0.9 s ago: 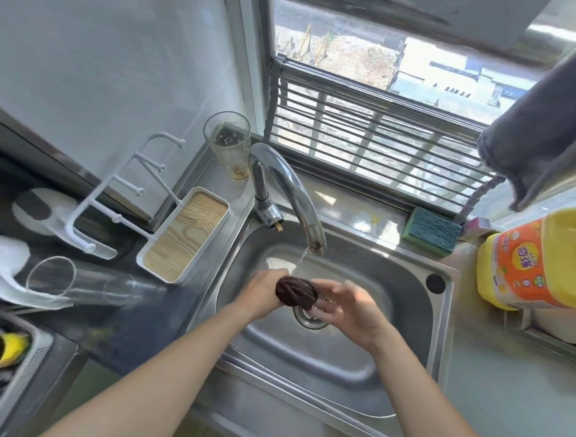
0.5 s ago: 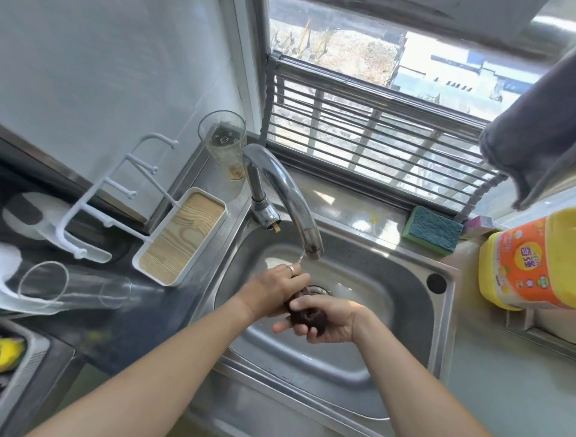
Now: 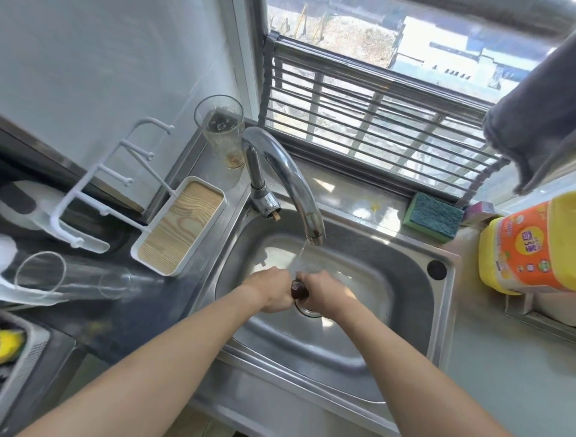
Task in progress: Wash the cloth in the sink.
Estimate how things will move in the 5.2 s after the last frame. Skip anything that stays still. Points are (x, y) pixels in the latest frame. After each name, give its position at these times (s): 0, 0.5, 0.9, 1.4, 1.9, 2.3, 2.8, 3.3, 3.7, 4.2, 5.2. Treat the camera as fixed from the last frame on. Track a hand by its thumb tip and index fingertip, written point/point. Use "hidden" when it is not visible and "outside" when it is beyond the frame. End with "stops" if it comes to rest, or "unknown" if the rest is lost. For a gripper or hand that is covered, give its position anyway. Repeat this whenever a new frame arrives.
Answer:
dark brown cloth: (299, 289) (302, 288) (305, 292) (304, 295) (303, 284) (297, 300) (302, 295) (299, 283) (313, 283) (309, 263) (309, 276)
left hand: (288, 295)/(283, 295) (291, 301)/(291, 288) (285, 274)/(293, 275) (298, 309)/(291, 311) (284, 286)/(287, 268) (275, 290)/(283, 288) (301, 318)/(294, 312) (289, 272)/(279, 274) (294, 293)/(275, 281) (300, 264)/(308, 265) (257, 249)/(249, 250)
right hand: (303, 297)/(301, 288) (297, 302)/(306, 292) (285, 313)/(296, 314) (311, 295)/(314, 293) (289, 297)/(306, 295) (283, 326)/(302, 322) (310, 294)/(316, 293) (293, 294)/(311, 290) (332, 259)/(320, 266) (338, 250)/(331, 265) (377, 271)/(382, 255)

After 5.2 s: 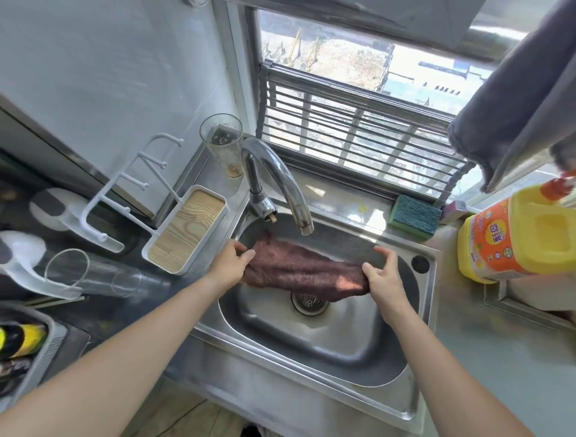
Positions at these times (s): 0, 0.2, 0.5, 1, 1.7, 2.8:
dark brown cloth: (304, 272) (304, 274) (305, 268) (302, 276) (290, 274) (344, 321)
left hand: (256, 249)/(249, 251) (247, 236)/(245, 237) (265, 277)/(266, 257) (295, 253)/(295, 274) (288, 256)/(285, 258) (330, 276)/(324, 281)
right hand: (366, 266)/(370, 251) (372, 272)/(358, 266) (349, 290)/(349, 281) (315, 261)/(317, 263) (306, 266)/(306, 264) (369, 291)/(360, 302)

